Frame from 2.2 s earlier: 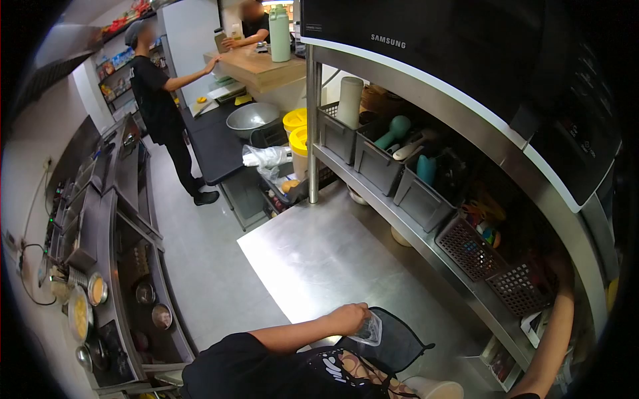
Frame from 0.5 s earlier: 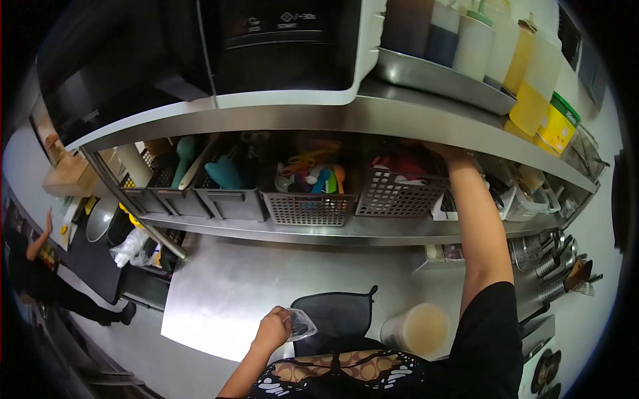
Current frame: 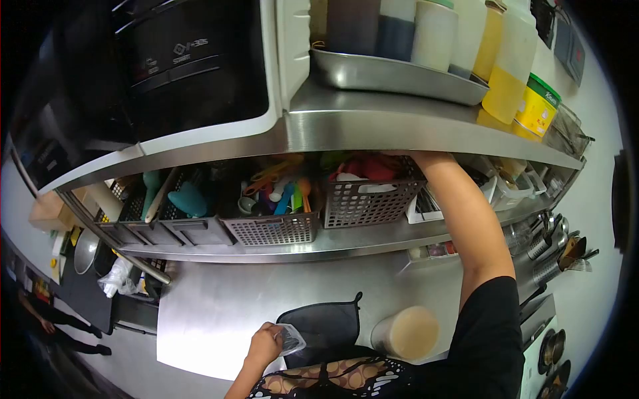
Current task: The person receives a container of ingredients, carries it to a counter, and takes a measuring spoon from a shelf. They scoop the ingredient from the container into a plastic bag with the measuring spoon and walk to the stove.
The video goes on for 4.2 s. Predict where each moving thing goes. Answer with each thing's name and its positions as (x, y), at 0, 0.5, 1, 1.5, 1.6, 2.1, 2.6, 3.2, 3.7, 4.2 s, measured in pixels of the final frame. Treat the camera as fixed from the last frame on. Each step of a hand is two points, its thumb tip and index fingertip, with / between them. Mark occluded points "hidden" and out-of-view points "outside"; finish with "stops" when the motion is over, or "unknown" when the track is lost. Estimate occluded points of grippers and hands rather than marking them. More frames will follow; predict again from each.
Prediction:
clear plastic bag: (290, 339) (293, 334) (282, 324) (288, 326) stops
white plastic scoop: (357, 181) (357, 181) (356, 176) (352, 181) (352, 181) (353, 167) (356, 177) (356, 178) (356, 178) hidden
left hand: (278, 335)/(281, 329) (282, 330)/(285, 324) (272, 327)/(272, 310) (278, 330)/(278, 314) (279, 330)/(279, 314) unknown
right hand: (380, 119)/(380, 95) (337, 181)/(327, 168) (338, 167)/(333, 159) (351, 176)/(336, 172) (351, 179)/(334, 175) (363, 156)/(361, 150) (352, 161)/(356, 152) (387, 117)/(392, 104) (398, 109)/(402, 97) (361, 120)/(364, 110)

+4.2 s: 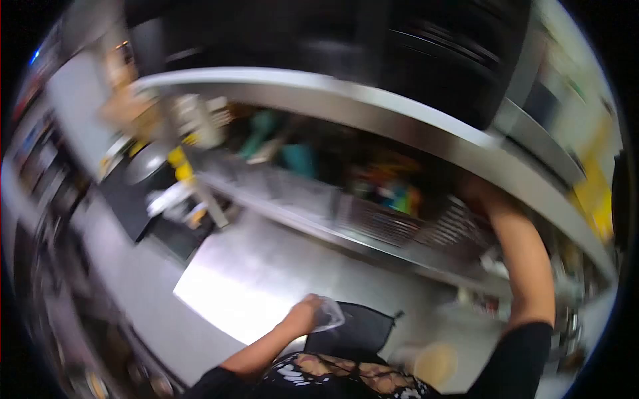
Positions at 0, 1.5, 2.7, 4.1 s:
clear plastic bag: (329, 315) (239, 377) (116, 355) hidden
left hand: (315, 316)/(324, 302) (227, 388)/(217, 373) (112, 361)/(111, 353) (65, 233)/(67, 231)
right hand: (480, 157)/(483, 149) (479, 163)/(486, 158) (67, 209)/(67, 199) (72, 146)/(72, 145)

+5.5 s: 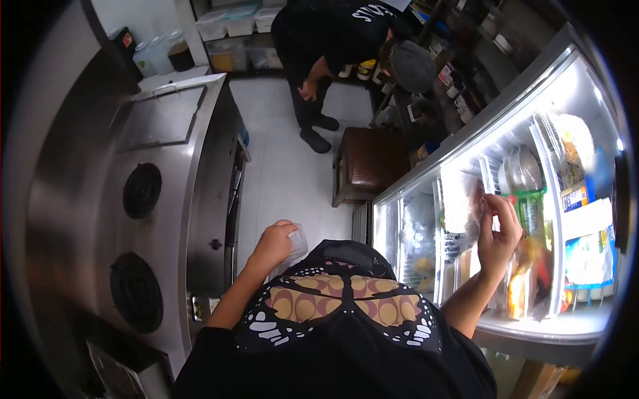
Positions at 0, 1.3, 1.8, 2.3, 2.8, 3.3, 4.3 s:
clear plastic bag: (294, 247) (331, 102) (324, 129) (343, 107) (329, 73) (334, 77) (343, 87)
left hand: (286, 235)/(296, 227) (332, 95)/(340, 96) (327, 121)/(334, 123) (342, 101)/(348, 103) (337, 59)/(338, 60) (336, 45)/(339, 44) (340, 67)/(341, 62)
right hand: (491, 207)/(490, 196) (473, 175)/(476, 168) (477, 202)/(479, 199) (477, 195)/(485, 193) (446, 113)/(455, 113) (435, 89)/(443, 92) (424, 114)/(431, 113)

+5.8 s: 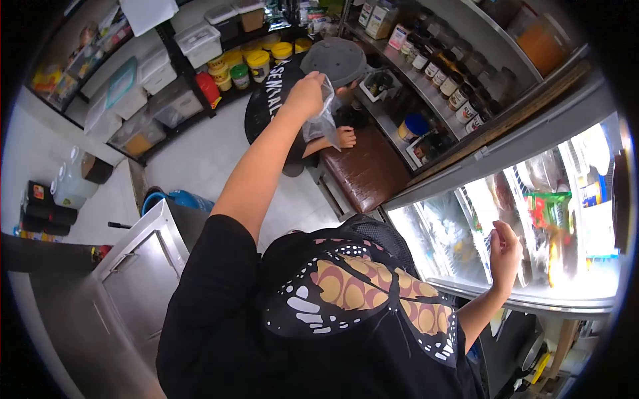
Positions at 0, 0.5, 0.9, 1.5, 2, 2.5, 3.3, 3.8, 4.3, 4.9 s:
clear plastic bag: (323, 121) (342, 153) (341, 163) (341, 173) (342, 174) (336, 183) (335, 188) (334, 189) (338, 189) (386, 205)
left hand: (318, 95)/(323, 74) (344, 128)/(352, 113) (345, 137)/(348, 131) (348, 144)/(353, 136) (352, 147)/(362, 141) (345, 157)/(357, 153) (347, 164)/(359, 160) (345, 164)/(357, 161) (352, 165)/(361, 164) (384, 197)/(402, 193)
right hand: (496, 233)/(497, 224) (497, 239)/(497, 230) (488, 227)/(489, 218) (475, 225)/(475, 216) (458, 226)/(462, 215) (451, 244)/(455, 236) (452, 256)/(457, 246) (450, 251)/(453, 242) (445, 253)/(450, 244) (385, 234)/(390, 215)

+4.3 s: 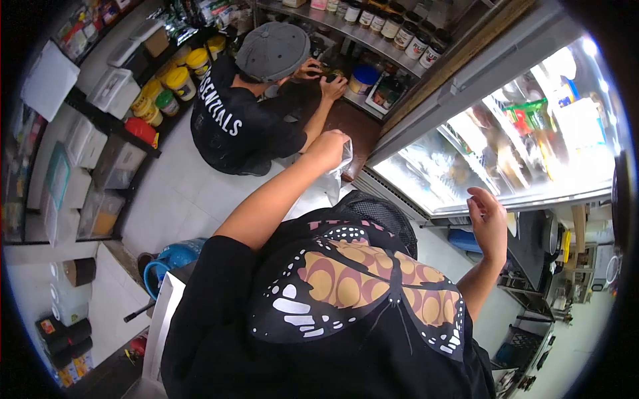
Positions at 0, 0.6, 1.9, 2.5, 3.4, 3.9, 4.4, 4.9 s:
clear plastic bag: (335, 177) (398, 176) (401, 184) (405, 182) (411, 178) (409, 160) (405, 180) (407, 175)
left hand: (339, 146)/(347, 142) (393, 170)/(408, 159) (397, 168)/(400, 164) (397, 169)/(396, 167) (402, 198)/(404, 188) (409, 167)/(417, 153) (406, 182)/(407, 175) (420, 184)/(416, 162)
right hand: (473, 202)/(473, 192) (417, 208)/(414, 189) (418, 193)/(412, 167) (419, 198)/(413, 172) (421, 190)/(426, 160) (413, 197)/(417, 166) (398, 207)/(398, 172) (397, 220)/(385, 200)

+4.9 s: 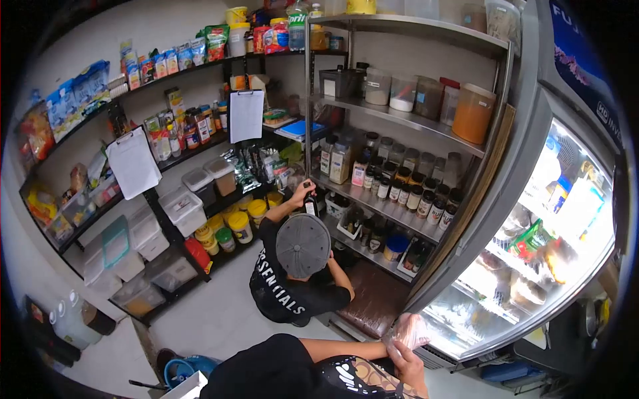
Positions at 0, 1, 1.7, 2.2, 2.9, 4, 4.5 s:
clear plastic bag: (410, 331) (466, 332) (482, 341) (519, 391) hidden hidden hidden
left hand: (425, 336)/(421, 320) (472, 331)/(473, 322) (487, 357)/(491, 346) (512, 388)/(518, 384) unknown
right hand: (398, 364)/(388, 350) (472, 353)/(471, 348) (483, 356)/(483, 357) (511, 398)/(515, 394) unknown

